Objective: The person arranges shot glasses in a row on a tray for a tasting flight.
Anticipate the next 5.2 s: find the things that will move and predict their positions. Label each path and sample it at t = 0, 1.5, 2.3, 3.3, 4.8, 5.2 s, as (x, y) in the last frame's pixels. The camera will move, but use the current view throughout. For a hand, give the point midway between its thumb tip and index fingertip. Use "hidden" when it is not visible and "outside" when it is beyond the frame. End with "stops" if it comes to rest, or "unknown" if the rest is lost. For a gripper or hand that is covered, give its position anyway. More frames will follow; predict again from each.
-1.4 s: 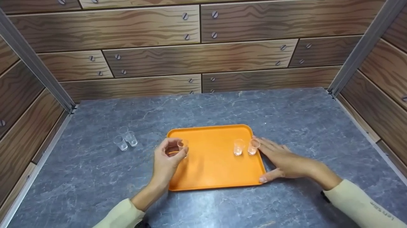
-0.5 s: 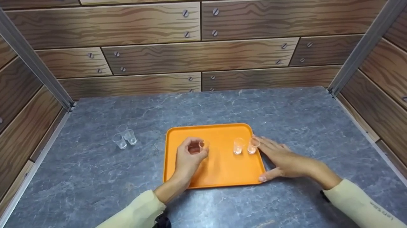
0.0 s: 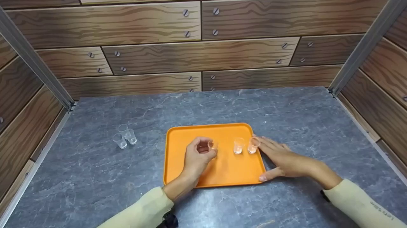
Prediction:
clear shot glass: (213, 149) (222, 146) stops
left hand: (220, 149) (228, 145) (224, 143) (197, 140) (138, 142) (126, 144)

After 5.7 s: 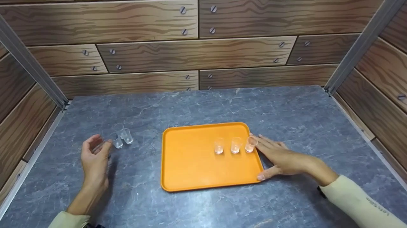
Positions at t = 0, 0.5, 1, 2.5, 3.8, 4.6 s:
clear shot glass: (116, 141) (116, 141) (116, 141) (119, 146) (150, 144) (180, 144)
left hand: (115, 140) (118, 139) (123, 139) (127, 142) (159, 140) (189, 141)

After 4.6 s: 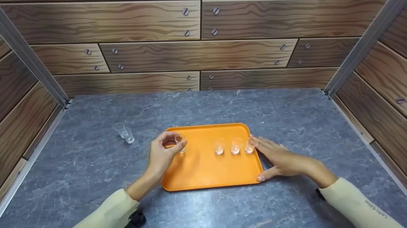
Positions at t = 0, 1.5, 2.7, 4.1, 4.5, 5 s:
clear shot glass: (181, 144) (203, 147) stops
left hand: (189, 141) (212, 147) (202, 145) (159, 141) (140, 141) (136, 137)

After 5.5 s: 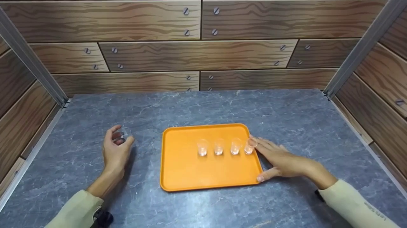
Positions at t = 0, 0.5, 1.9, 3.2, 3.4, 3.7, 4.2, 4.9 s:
clear shot glass: (127, 135) (129, 136) (137, 144) (173, 148) (177, 149) (182, 150) (186, 150) (186, 149)
left hand: (135, 134) (137, 136) (147, 142) (182, 147) (187, 147) (191, 148) (194, 149) (195, 149)

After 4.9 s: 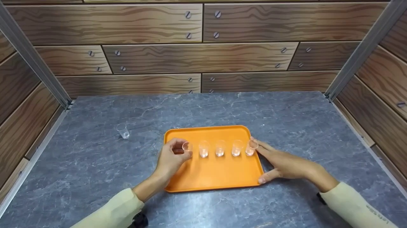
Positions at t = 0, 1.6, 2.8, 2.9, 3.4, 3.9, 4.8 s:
clear shot glass: (123, 131) (123, 131) (123, 131) (123, 131) (123, 131) (124, 132) (139, 140)
left hand: (196, 150) (185, 150) (131, 139) (130, 138) (131, 132) (133, 131) (148, 136)

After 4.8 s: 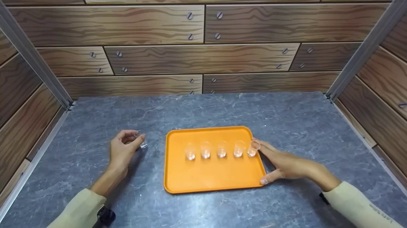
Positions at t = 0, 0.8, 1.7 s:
clear shot glass: (141, 141) (155, 146) (171, 153)
left hand: (150, 137) (163, 143) (178, 150)

